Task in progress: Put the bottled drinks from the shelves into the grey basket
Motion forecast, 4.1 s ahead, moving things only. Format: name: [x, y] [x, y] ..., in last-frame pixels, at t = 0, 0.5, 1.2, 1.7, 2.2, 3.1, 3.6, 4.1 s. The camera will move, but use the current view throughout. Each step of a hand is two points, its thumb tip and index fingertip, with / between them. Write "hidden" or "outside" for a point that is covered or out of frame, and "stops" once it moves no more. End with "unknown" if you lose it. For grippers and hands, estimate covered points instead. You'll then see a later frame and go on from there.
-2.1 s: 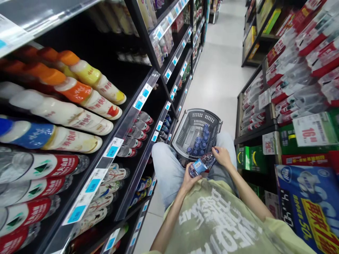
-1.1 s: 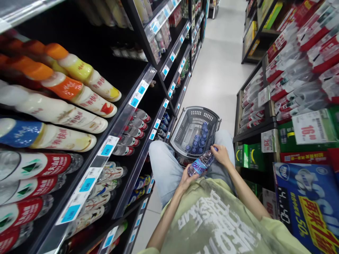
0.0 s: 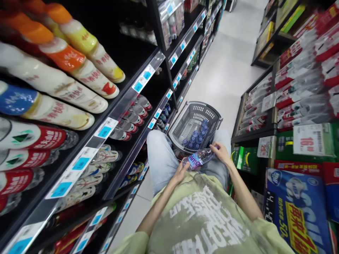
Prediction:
small blue-capped water bottle: [198, 159] [204, 148] [202, 122] [200, 125] hidden hidden hidden hidden
left hand: [190, 162]/[191, 160] [167, 137]/[168, 136] [164, 130]/[164, 132] [160, 132]/[161, 135] [161, 131]/[162, 134] [160, 133]/[163, 134] [157, 136]/[155, 130] [161, 139]/[154, 132]
right hand: [210, 145]/[214, 150] [204, 146]/[209, 148] [203, 119]/[204, 118] [199, 124]/[200, 124] unknown

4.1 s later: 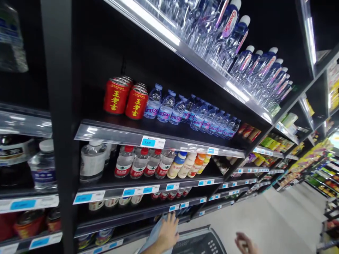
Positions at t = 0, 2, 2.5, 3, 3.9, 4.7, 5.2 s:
small blue-capped water bottle: [198, 116] hidden outside outside outside outside outside
left hand: [178, 237]/[178, 220] [175, 230]/[180, 222] unknown

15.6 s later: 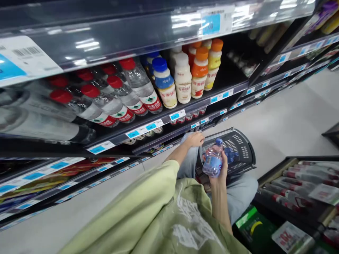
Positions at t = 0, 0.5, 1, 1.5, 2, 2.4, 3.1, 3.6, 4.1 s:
small blue-capped water bottle: [213, 159] [210, 157] [207, 156] [205, 157] [203, 156] [205, 158] [206, 158] [204, 161] [212, 166]
right hand: [222, 151]/[215, 149] [216, 151]/[210, 147] [210, 153]/[206, 151] [211, 150]/[203, 149] [209, 150]/[204, 148] [208, 152]/[206, 149] [213, 149]/[204, 146] [208, 152]/[203, 151] [217, 152]/[215, 153]

